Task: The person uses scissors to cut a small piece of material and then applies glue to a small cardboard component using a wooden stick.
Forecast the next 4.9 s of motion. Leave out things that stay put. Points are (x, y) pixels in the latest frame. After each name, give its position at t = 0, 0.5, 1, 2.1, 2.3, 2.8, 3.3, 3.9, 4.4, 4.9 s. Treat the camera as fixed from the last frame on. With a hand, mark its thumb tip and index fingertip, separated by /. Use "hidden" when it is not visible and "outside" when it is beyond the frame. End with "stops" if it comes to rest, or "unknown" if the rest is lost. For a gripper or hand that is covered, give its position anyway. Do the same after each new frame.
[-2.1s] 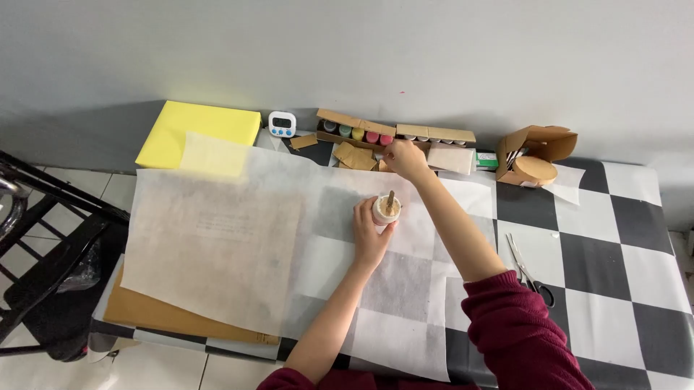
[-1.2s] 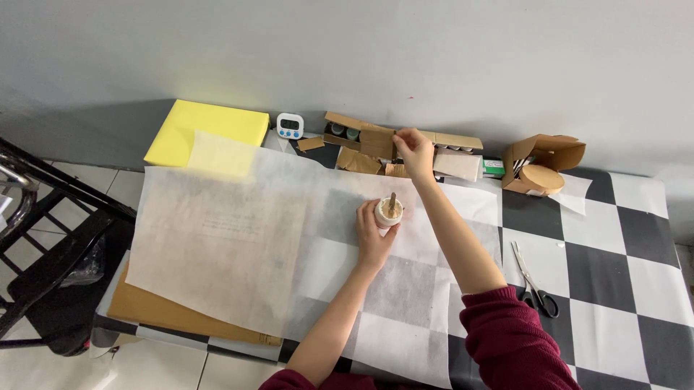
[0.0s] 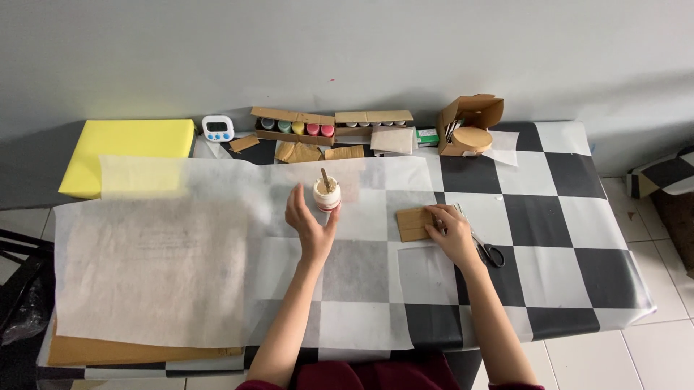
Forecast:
left hand: (339, 207)/(301, 186) (403, 238)/(405, 213) (404, 237)/(408, 214) (397, 237)/(401, 202) stops
right hand: (428, 227)/(426, 209) (426, 234)/(425, 216) (426, 237)/(427, 216) (426, 239)/(436, 204) (427, 240)/(435, 205) (427, 238)/(435, 204) (427, 239)/(436, 204) (434, 233)/(443, 204) (483, 255)/(489, 251) (480, 266)/(492, 256)

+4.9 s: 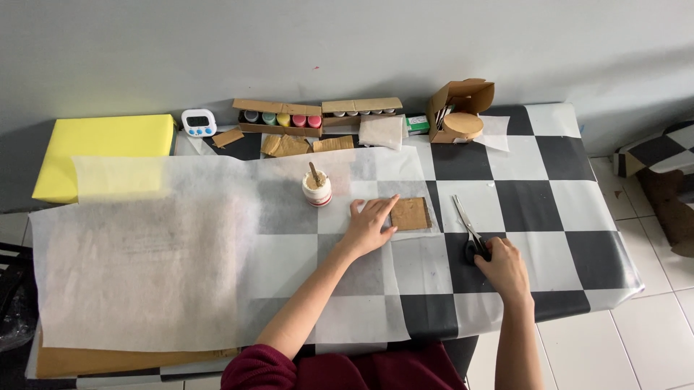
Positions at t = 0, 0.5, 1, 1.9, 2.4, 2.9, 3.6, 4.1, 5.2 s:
black-handled scissors: (473, 233) (475, 236) (441, 279) (409, 273) (406, 269) (402, 266) (400, 267) stops
left hand: (392, 229)/(398, 196) (394, 218)/(398, 210) (395, 220)/(400, 208) (397, 222)/(401, 209) (397, 210)/(401, 211) (400, 204)/(402, 205) stops
right hand: (475, 260)/(488, 249) (480, 260)/(487, 252) (458, 302)/(434, 294) (408, 279)/(418, 301) (405, 272)/(409, 295) (399, 268)/(403, 290) (397, 269)/(401, 291) (395, 268)/(398, 290) (392, 268)/(396, 288)

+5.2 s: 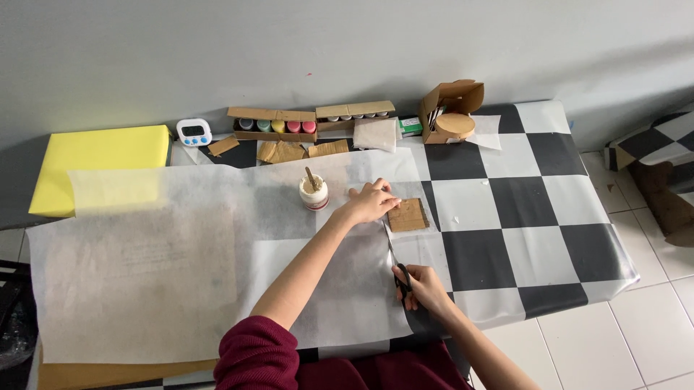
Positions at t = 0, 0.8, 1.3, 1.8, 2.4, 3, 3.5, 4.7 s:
black-handled scissors: (396, 263) (394, 256) (392, 255) (391, 253) (390, 245) (389, 241) (389, 240) (388, 235)
left hand: (397, 201)/(394, 205) (397, 201)/(395, 204) (397, 201)/(395, 205) (396, 200)/(395, 205) (395, 200)/(395, 208) (396, 200)/(395, 208) (395, 201)/(393, 208) (401, 187)/(398, 208)
right hand: (391, 266)/(396, 286) (388, 257)/(394, 278) (386, 256)/(392, 277) (385, 254)/(391, 273) (384, 248)/(390, 268) (382, 244)/(387, 265) (381, 244)/(387, 264) (381, 237)/(384, 256)

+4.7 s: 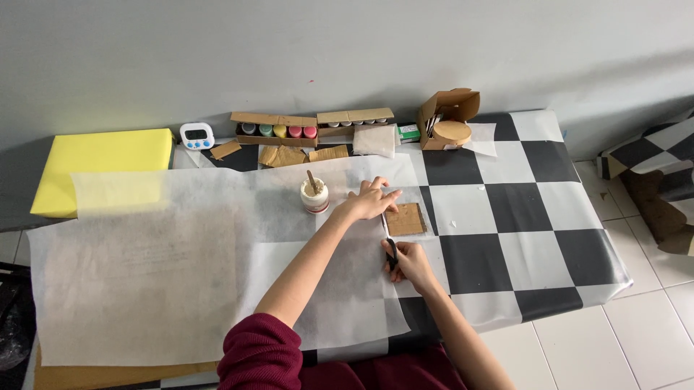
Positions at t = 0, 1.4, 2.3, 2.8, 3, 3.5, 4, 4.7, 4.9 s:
black-handled scissors: (388, 238) (389, 237) (482, 234) (475, 199) (468, 194) (464, 190) (457, 189) stops
left hand: (401, 191)/(398, 212) (402, 190)/(399, 211) (406, 229)/(401, 217) (412, 244)/(409, 221) stops
right hand: (382, 240)/(384, 259) (382, 238)/(385, 255) (484, 244)/(490, 250) (478, 204)/(486, 210) (470, 199)/(478, 204) (467, 193)/(474, 199) (462, 194)/(469, 197) stops

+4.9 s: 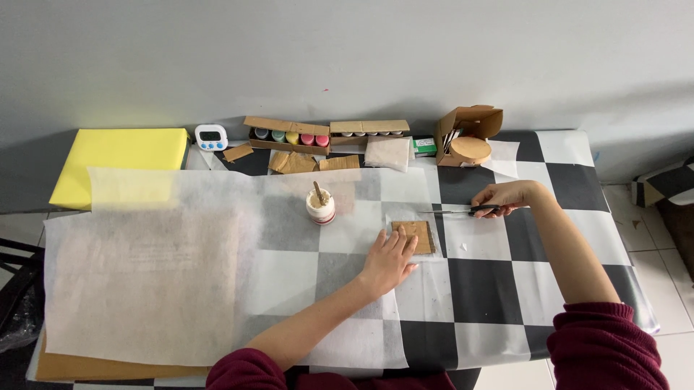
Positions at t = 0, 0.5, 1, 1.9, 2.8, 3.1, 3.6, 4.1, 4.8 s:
black-handled scissors: (466, 211) (462, 210) (458, 211) (454, 212) (449, 211) (448, 210) (445, 211) (438, 210) (434, 209)
right hand: (471, 220)/(482, 217) (467, 220)/(477, 217) (463, 221)/(472, 219) (459, 220)/(468, 216) (453, 220)/(463, 217) (451, 221)/(461, 217) (448, 222)/(457, 217) (442, 221)/(450, 215) (438, 220)/(446, 214)

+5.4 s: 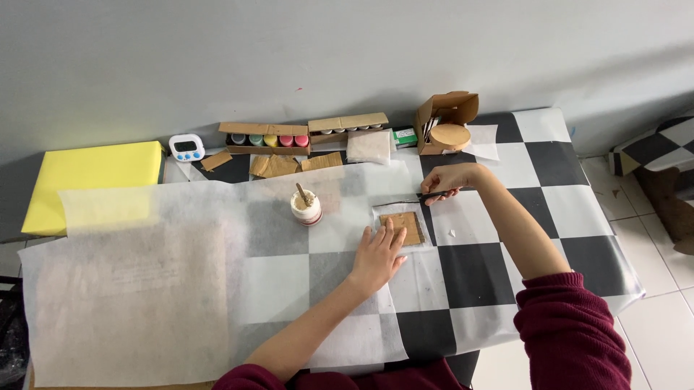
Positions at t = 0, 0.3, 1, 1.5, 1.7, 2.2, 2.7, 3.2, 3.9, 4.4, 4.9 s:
small brown cardboard rectangle: (401, 230) (401, 230) (401, 230) (400, 229) (403, 225) (405, 225) (426, 218) (401, 227) (376, 235) (371, 236) (369, 235)
black-handled scissors: (420, 198) (432, 198) (471, 206) stops
small cut piece of translucent white fabric: (401, 227) (401, 227) (401, 227) (400, 227) (403, 223) (405, 222) (427, 219) (406, 227) (376, 234) (370, 234) (369, 234)
left hand: (404, 257)/(404, 232) (404, 257)/(404, 233) (400, 253)/(403, 231) (394, 251)/(404, 231) (389, 248)/(405, 231) (393, 249)/(406, 228) (379, 243)/(375, 218) (365, 222)/(372, 212) (349, 237)/(343, 213) (359, 248)/(352, 222) (355, 255)/(356, 224)
right hand: (424, 207)/(430, 202) (439, 207)/(440, 204) (481, 224)/(488, 211) (436, 222)/(442, 215) (429, 224)/(434, 210) (427, 226)/(432, 205) (452, 218)/(452, 198) (425, 227)/(428, 208) (399, 239)/(401, 222) (386, 245)/(390, 227) (378, 252)/(377, 237)

